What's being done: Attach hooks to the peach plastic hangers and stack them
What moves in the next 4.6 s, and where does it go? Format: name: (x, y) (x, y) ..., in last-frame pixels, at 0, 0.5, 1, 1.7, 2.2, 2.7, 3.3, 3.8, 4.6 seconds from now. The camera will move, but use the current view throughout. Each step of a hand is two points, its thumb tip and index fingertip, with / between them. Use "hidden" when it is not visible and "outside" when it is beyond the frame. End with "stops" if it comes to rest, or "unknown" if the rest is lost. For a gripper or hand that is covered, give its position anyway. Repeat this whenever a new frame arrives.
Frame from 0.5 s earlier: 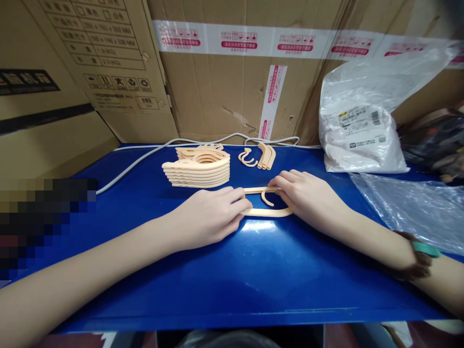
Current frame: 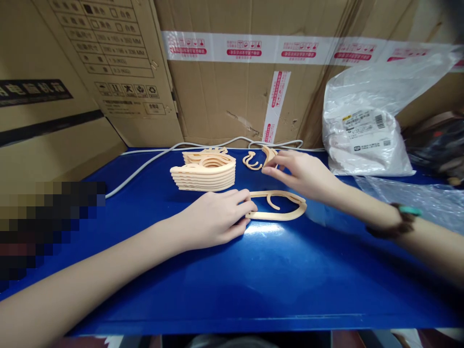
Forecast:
peach folding hanger with hook: (274, 205) (274, 205) (274, 205) (277, 206) (277, 206) (260, 203) (277, 196) (278, 194) (279, 189)
peach hanger extension arm: hidden hidden hidden (266, 179) (253, 210) (241, 190) (250, 195) (250, 197) (247, 204)
left hand: (247, 219)/(252, 215) (249, 218)/(251, 215) (248, 219)/(250, 217) (254, 202)/(247, 202) (264, 208)/(254, 214) (251, 194)/(238, 202) (250, 200)/(242, 210) (253, 200)/(237, 211) (254, 209)/(234, 219)
right hand: (264, 170)/(266, 172) (228, 156)/(228, 156) (232, 154)/(233, 155) (267, 173)/(268, 179) (254, 226)/(264, 232) (261, 217)/(269, 218) (261, 223)/(264, 222) (268, 215)/(267, 216) (267, 214)/(261, 208)

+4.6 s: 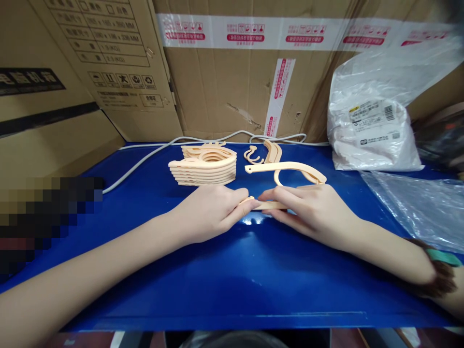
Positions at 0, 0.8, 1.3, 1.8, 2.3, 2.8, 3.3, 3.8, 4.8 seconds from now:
right hand: (269, 209)/(263, 204) (270, 211)/(257, 201) (270, 212)/(258, 202) (269, 213)/(257, 208) (270, 209)/(261, 201) (272, 211)/(257, 201) (270, 212)/(256, 204) (270, 215)/(254, 210) (273, 207)/(260, 198)

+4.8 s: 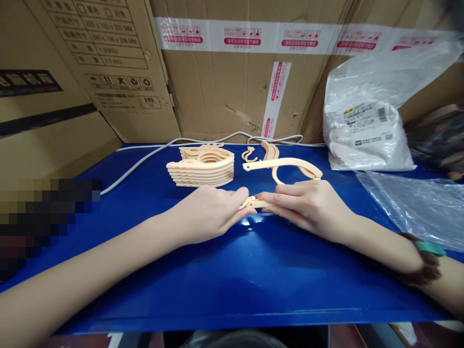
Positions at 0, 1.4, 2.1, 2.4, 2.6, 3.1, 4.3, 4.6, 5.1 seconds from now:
peach folding hanger with hook: (280, 180) (277, 188) (277, 187) (277, 187) (275, 188) (273, 191) (261, 202) (258, 199) (262, 213)
peach hanger extension arm: (246, 202) (243, 209) (242, 210) (242, 211) hidden hidden (187, 203) (183, 196) (190, 200)
left hand: (253, 208)/(236, 210) (248, 211)/(233, 212) (247, 212)/(233, 213) (247, 212)/(233, 213) (248, 211)/(232, 211) (246, 219)/(232, 218) (253, 233)/(235, 233) (247, 224)/(229, 224) (254, 237)/(236, 237)
right hand: (270, 207)/(257, 199) (268, 216)/(253, 208) (267, 215)/(253, 207) (267, 214)/(252, 205) (267, 216)/(251, 208) (268, 219)/(251, 212) (265, 233)/(257, 219) (274, 195)/(267, 196) (265, 207)/(258, 208)

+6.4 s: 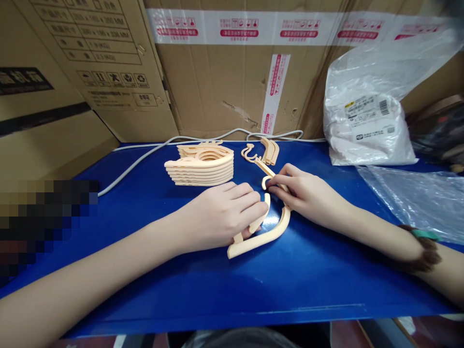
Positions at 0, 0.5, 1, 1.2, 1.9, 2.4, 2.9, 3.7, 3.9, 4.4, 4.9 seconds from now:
peach folding hanger with hook: (274, 211) (277, 208) (278, 208) (278, 208) (272, 205) (268, 213) (259, 208) (245, 211) (245, 211) (243, 216) (246, 218)
peach hanger extension arm: (255, 222) (257, 231) (255, 231) (247, 234) (256, 212) (253, 205) (254, 191) (254, 193) (255, 195) stops
left hand: (255, 215)/(259, 213) (255, 222)/(250, 220) (252, 215)/(247, 217) (253, 214)/(247, 218) (252, 215)/(258, 206) (248, 204)/(256, 198) (244, 199)/(254, 189) (246, 202)/(249, 199) (248, 202)/(250, 201) (243, 201)/(241, 203) (241, 202)/(242, 204)
right hand: (273, 189)/(266, 188) (272, 188)/(268, 187) (273, 188)/(269, 185) (273, 188)/(269, 185) (273, 199)/(278, 203) (268, 213)/(275, 216) (263, 217)/(269, 217) (263, 216)/(267, 209) (263, 219)/(264, 213) (265, 232)/(267, 232) (253, 158)/(246, 151)

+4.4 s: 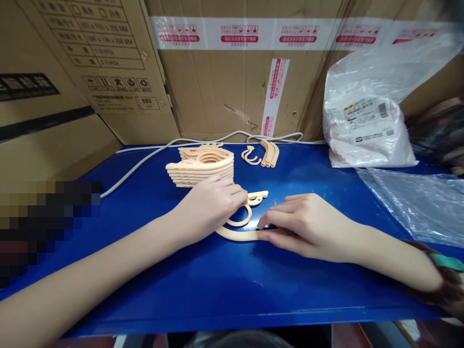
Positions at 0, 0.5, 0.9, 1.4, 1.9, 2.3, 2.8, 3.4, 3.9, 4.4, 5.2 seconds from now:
peach folding hanger with hook: (243, 217) (246, 219) (246, 219) (246, 220) (246, 220) (246, 221) (245, 220) (245, 221) (243, 222) (245, 220) (257, 214)
bunch of small peach clips: (212, 145) (212, 145) (212, 145) (201, 145) (209, 145) (197, 145) (217, 147) (240, 154) (238, 152) (243, 152) (243, 152)
thin peach hanger piece: hidden hidden hidden hidden hidden hidden hidden hidden (246, 147) (292, 153) (274, 190)
left hand: (242, 203)/(241, 205) (241, 203)/(242, 205) (239, 201)/(242, 202) (238, 201)/(241, 203) (237, 202)/(241, 204) (238, 203)/(243, 203) (238, 204)/(242, 205) (239, 204)/(241, 207) (239, 202)/(239, 207) (241, 205)/(245, 203) (259, 230)/(255, 227)
right hand: (264, 234)/(266, 233) (253, 160)/(246, 153) (215, 149)/(209, 145) (201, 144)/(193, 143) (213, 153)/(209, 153) (192, 149)/(187, 152) (215, 154)/(213, 157) (238, 145)/(242, 144) (238, 147)/(249, 148) (287, 151)/(284, 150) (278, 190)/(290, 210)

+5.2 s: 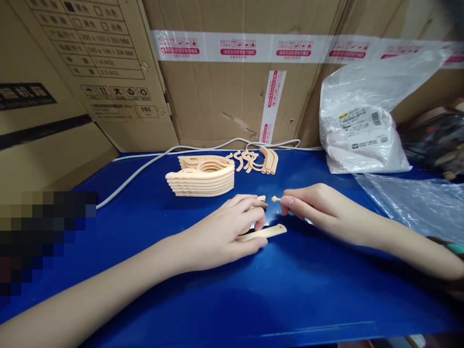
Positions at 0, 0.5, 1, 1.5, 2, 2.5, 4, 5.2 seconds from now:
peach folding hanger with hook: (261, 224) (258, 212) (259, 210) (259, 211) (259, 211) (260, 213) stops
thin peach hanger piece: (278, 199) (276, 205) (281, 203) (283, 204) (283, 204) (281, 206) (284, 210) (280, 212)
left hand: (263, 242)/(259, 238) (264, 221)/(254, 224) (267, 220)/(253, 222) (266, 220)/(260, 225) (266, 221)/(257, 229) (267, 223)/(260, 231) (265, 226)/(274, 217) (264, 227)/(270, 220)
right hand: (282, 200)/(294, 219) (279, 204)/(295, 221) (274, 212)/(280, 220) (276, 211)/(287, 223) (273, 212)/(277, 216) (277, 214)/(278, 224) (275, 219)/(282, 226) (278, 220)/(278, 217)

